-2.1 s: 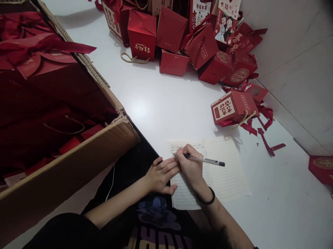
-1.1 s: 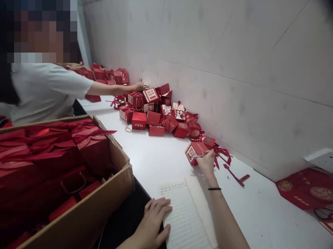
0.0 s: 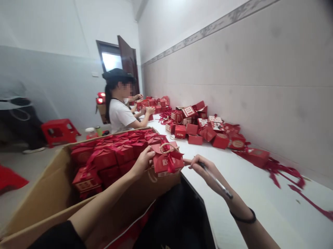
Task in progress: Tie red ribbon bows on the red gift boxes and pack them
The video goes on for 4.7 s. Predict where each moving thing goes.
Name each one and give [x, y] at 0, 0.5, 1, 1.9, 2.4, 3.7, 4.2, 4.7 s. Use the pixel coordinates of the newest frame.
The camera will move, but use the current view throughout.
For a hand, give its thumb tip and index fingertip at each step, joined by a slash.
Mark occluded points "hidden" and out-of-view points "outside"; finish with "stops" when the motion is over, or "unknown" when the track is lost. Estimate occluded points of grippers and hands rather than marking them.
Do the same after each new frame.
ballpoint pen: [214, 180] [196, 174] [225, 165] [212, 179] [202, 177] [203, 175] [204, 174] [198, 177]
red gift box with cream label and ribbon bow: [168, 160] [161, 172] [196, 167] [203, 165] stops
left hand: [157, 152]/[160, 148] [164, 153]/[171, 153] [203, 157]/[202, 163] [201, 165]/[206, 159] [202, 162]/[203, 163] [199, 160]/[202, 155] [202, 162]/[201, 162] [201, 164]/[201, 166]
right hand: [190, 164]/[192, 169] [180, 165]/[186, 160] [208, 157]/[210, 160] [203, 170]/[205, 166] [200, 166]/[197, 166] [201, 164]/[198, 166] [206, 164]/[204, 170] [200, 167]/[195, 172]

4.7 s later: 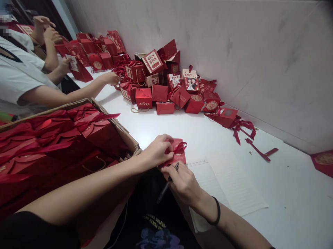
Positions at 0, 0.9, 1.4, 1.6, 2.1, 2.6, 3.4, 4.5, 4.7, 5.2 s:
ballpoint pen: [168, 183] [205, 166] [184, 141] stops
left hand: [171, 153]/[171, 155] [172, 151]/[171, 152] [177, 150]/[177, 149] [177, 148]/[178, 148] [179, 147]/[174, 148] [177, 147]/[175, 146] [176, 151]/[173, 149] [173, 153]/[175, 153] stops
right hand: [170, 171]/[163, 174] [212, 156]/[205, 147] [185, 148]/[183, 149] [184, 146]/[182, 148] [183, 147]/[181, 150] [188, 148]/[182, 145] [186, 153]/[192, 160] [187, 162]/[189, 173] [187, 162]/[189, 173] [193, 166]/[200, 175]

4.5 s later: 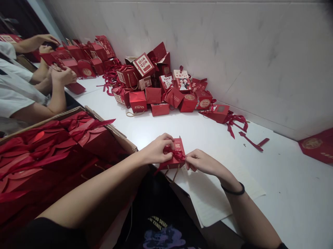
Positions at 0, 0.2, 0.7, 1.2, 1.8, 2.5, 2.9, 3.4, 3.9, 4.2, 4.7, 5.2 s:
left hand: [172, 153]/[173, 153] [173, 152]/[173, 152] [172, 152]/[173, 152] [172, 153]/[173, 153] [160, 148]/[161, 149] [167, 149]/[162, 155] [165, 152]/[163, 151] [167, 151]/[163, 154] [172, 154]/[170, 154] [172, 152]/[170, 154] [171, 154]/[170, 152] [165, 154]/[168, 151]
right hand: [187, 160]/[189, 171] [186, 160]/[189, 171] [192, 164]/[199, 172] [199, 173]/[207, 183] [181, 152]/[181, 155] [181, 147]/[184, 152] [182, 144]/[184, 150] [180, 146]/[182, 150] [182, 158]/[189, 166] [183, 164]/[191, 173] [185, 159]/[189, 164] [178, 149]/[180, 156]

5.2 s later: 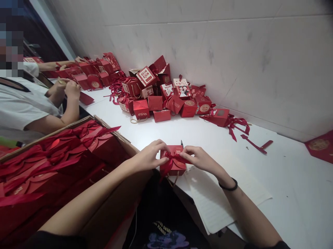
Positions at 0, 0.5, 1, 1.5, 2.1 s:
left hand: [167, 158]/[169, 155] [165, 156]/[168, 156] [168, 159]/[169, 159] [164, 158]/[168, 158] [165, 160]/[167, 162]

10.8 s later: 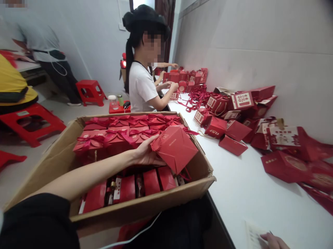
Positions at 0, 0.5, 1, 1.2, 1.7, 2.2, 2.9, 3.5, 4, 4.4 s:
red gift box with ribbon bow and rope handle: [175, 148] [180, 166] [186, 165] stops
left hand: [158, 135]/[169, 146] [180, 173]/[176, 151] unknown

